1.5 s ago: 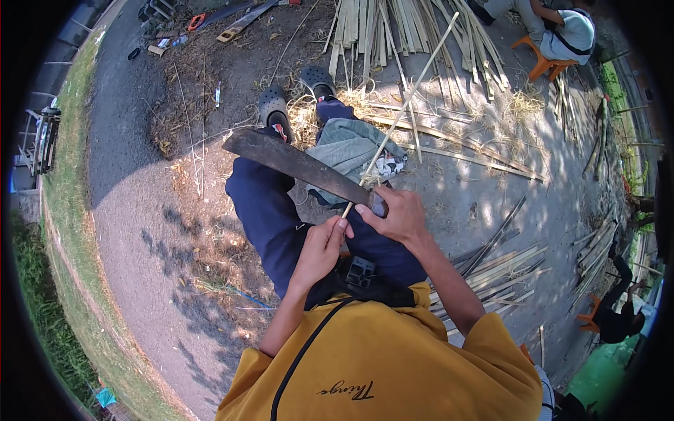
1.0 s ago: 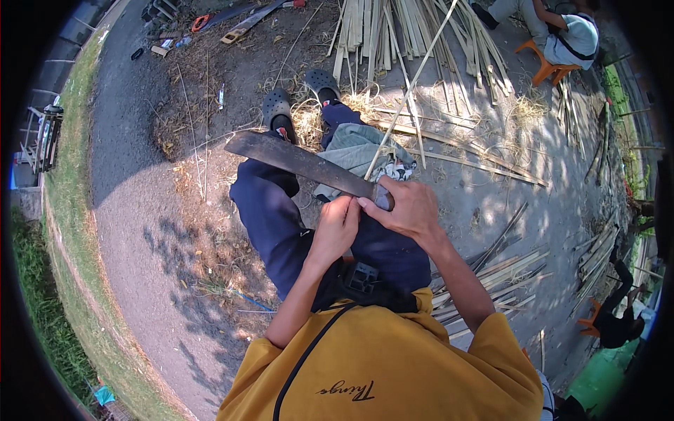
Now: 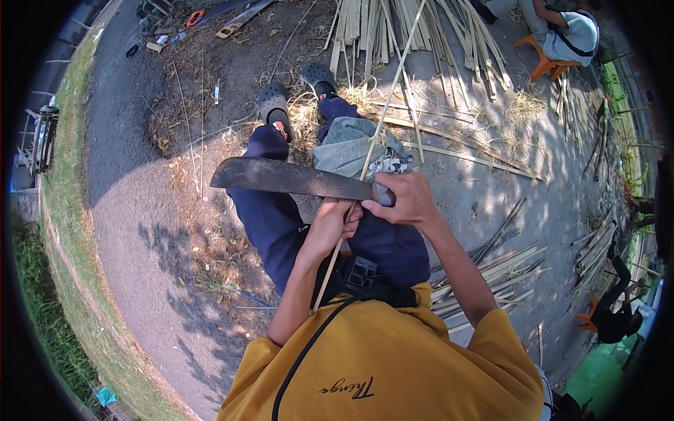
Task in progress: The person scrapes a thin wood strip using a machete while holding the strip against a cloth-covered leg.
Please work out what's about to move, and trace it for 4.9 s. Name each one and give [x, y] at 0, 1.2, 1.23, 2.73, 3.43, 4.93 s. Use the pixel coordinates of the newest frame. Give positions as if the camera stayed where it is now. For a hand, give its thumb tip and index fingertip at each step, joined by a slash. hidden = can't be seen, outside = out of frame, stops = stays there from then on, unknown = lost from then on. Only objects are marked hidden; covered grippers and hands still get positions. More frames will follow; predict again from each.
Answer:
machete with dark blade: [302, 180] [305, 165] [305, 165] [297, 169] [298, 168] [311, 153]
thin pale wood strip: [371, 154] [369, 156] [369, 156] [361, 156] [361, 160] [361, 168]
left hand: [350, 194]/[357, 210] [352, 208]/[357, 227] [352, 208]/[357, 226] [342, 217]/[346, 234] [341, 225]/[343, 239] [341, 220]/[338, 228]
right hand: [365, 204]/[380, 185] [359, 196]/[378, 183] [359, 195]/[379, 182] [353, 196]/[374, 185] [355, 196]/[376, 185] [359, 192]/[378, 184]

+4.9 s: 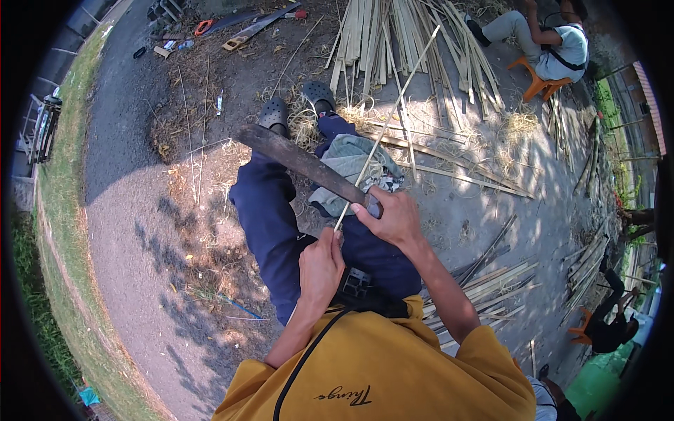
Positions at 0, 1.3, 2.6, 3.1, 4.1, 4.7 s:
machete with dark blade: [310, 167] [318, 155] [298, 180] [302, 177] [307, 163] [299, 171]
thin pale wood strip: [357, 183] [358, 187] [352, 192] [352, 194] [342, 211] [343, 207]
left hand: [336, 232]/[333, 240] [338, 234]/[339, 248] [329, 247]/[332, 264] [327, 256]/[329, 274] [312, 275]/[312, 293] [317, 265]/[319, 281]

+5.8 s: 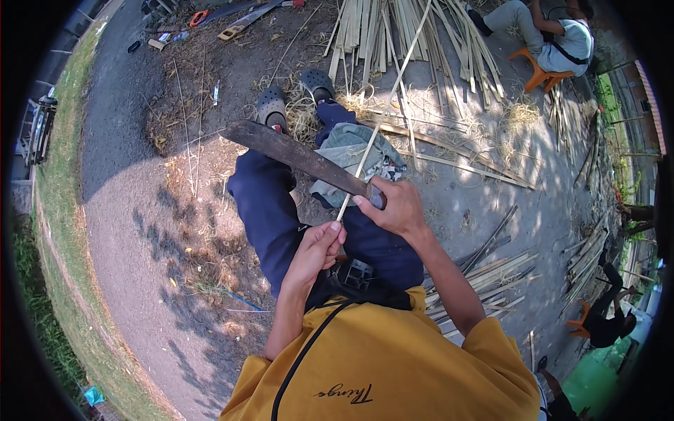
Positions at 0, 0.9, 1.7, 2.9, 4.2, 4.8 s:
thin pale wood strip: [360, 166] [359, 160] [359, 168] [353, 180] [351, 183] [355, 176]
left hand: [337, 220]/[340, 239] [339, 215]/[344, 234] [336, 229]/[339, 249] [332, 240]/[332, 253] [321, 246]/[319, 255] [326, 224]/[318, 220]

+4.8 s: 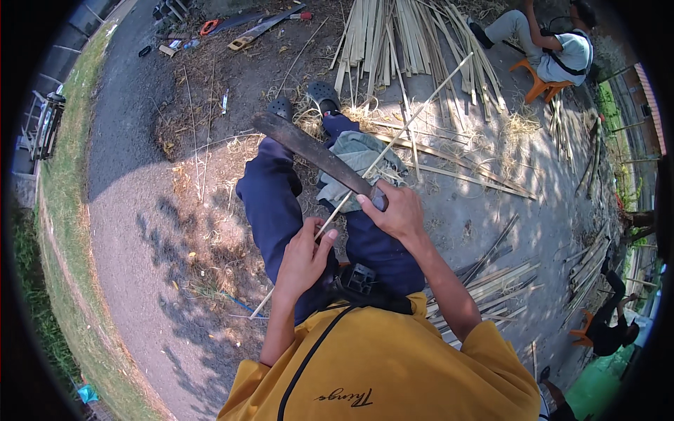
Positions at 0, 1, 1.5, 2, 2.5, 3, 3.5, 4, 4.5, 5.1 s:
machete with dark blade: [319, 157] [311, 165] [307, 169] [321, 154] [316, 158] [314, 163] [306, 171] [318, 155] [324, 150] [306, 170]
thin pale wood strip: [358, 183] [365, 169] [363, 173] [361, 183] [364, 172] [369, 172] [363, 173] [362, 176] [361, 187] [359, 182]
left hand: [330, 228]/[323, 225] [346, 207]/[349, 224] [344, 215]/[346, 231] [339, 228]/[340, 243] [342, 214]/[343, 227] [347, 213]/[351, 229] [342, 219]/[346, 236] [339, 222]/[343, 240] [339, 232]/[341, 251] [335, 232]/[336, 249]

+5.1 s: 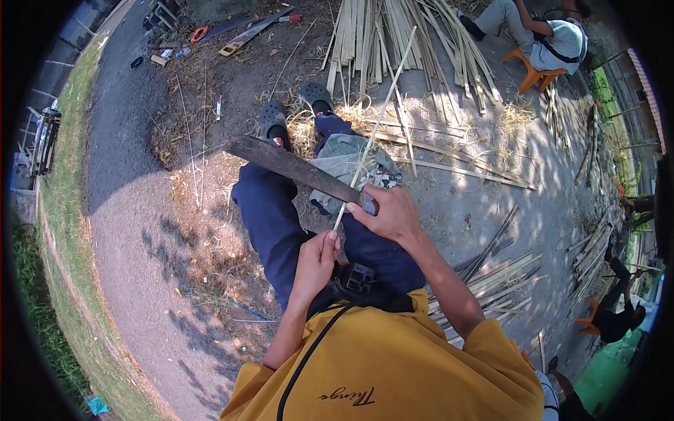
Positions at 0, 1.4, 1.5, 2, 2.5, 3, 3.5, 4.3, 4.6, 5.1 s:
machete with dark blade: [301, 172] [309, 161] [312, 162] [308, 167] [316, 156] [310, 159] [299, 173] [299, 177] [307, 160] [302, 171]
left hand: [333, 232]/[336, 249] [331, 241]/[327, 248] [337, 229]/[335, 233] [346, 209]/[347, 225] [342, 221]/[341, 237] [337, 226]/[336, 237] [337, 226]/[336, 237] [338, 221]/[339, 244] stops

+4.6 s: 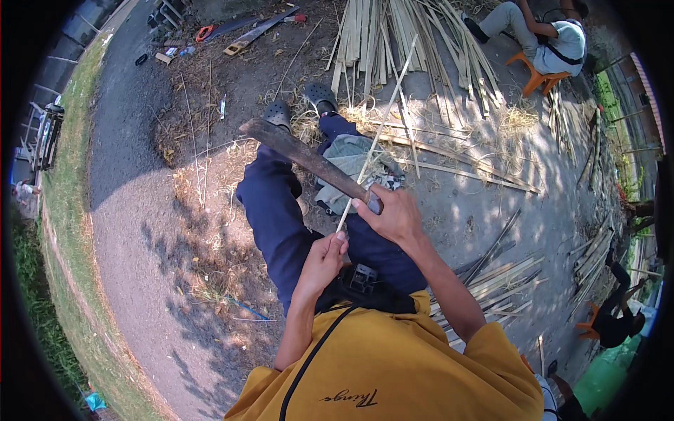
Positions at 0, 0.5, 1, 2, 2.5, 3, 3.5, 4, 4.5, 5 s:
machete with dark blade: [311, 161] [305, 171] [318, 158] [315, 159] [317, 157] [322, 156] [318, 158] [318, 155] [317, 158] [323, 151]
thin pale wood strip: [357, 187] [351, 190] [352, 201] [344, 222] [335, 229] [341, 212] [340, 217] [341, 220] [344, 214] [337, 232]
left hand: [341, 226]/[342, 248] [340, 225]/[339, 246] [337, 245]/[336, 267] [322, 277]/[322, 297] [309, 294]/[307, 302] [340, 210]/[340, 220] [335, 220]/[337, 229] [338, 220]/[339, 229] [339, 218]/[341, 227] [330, 238]/[332, 247]

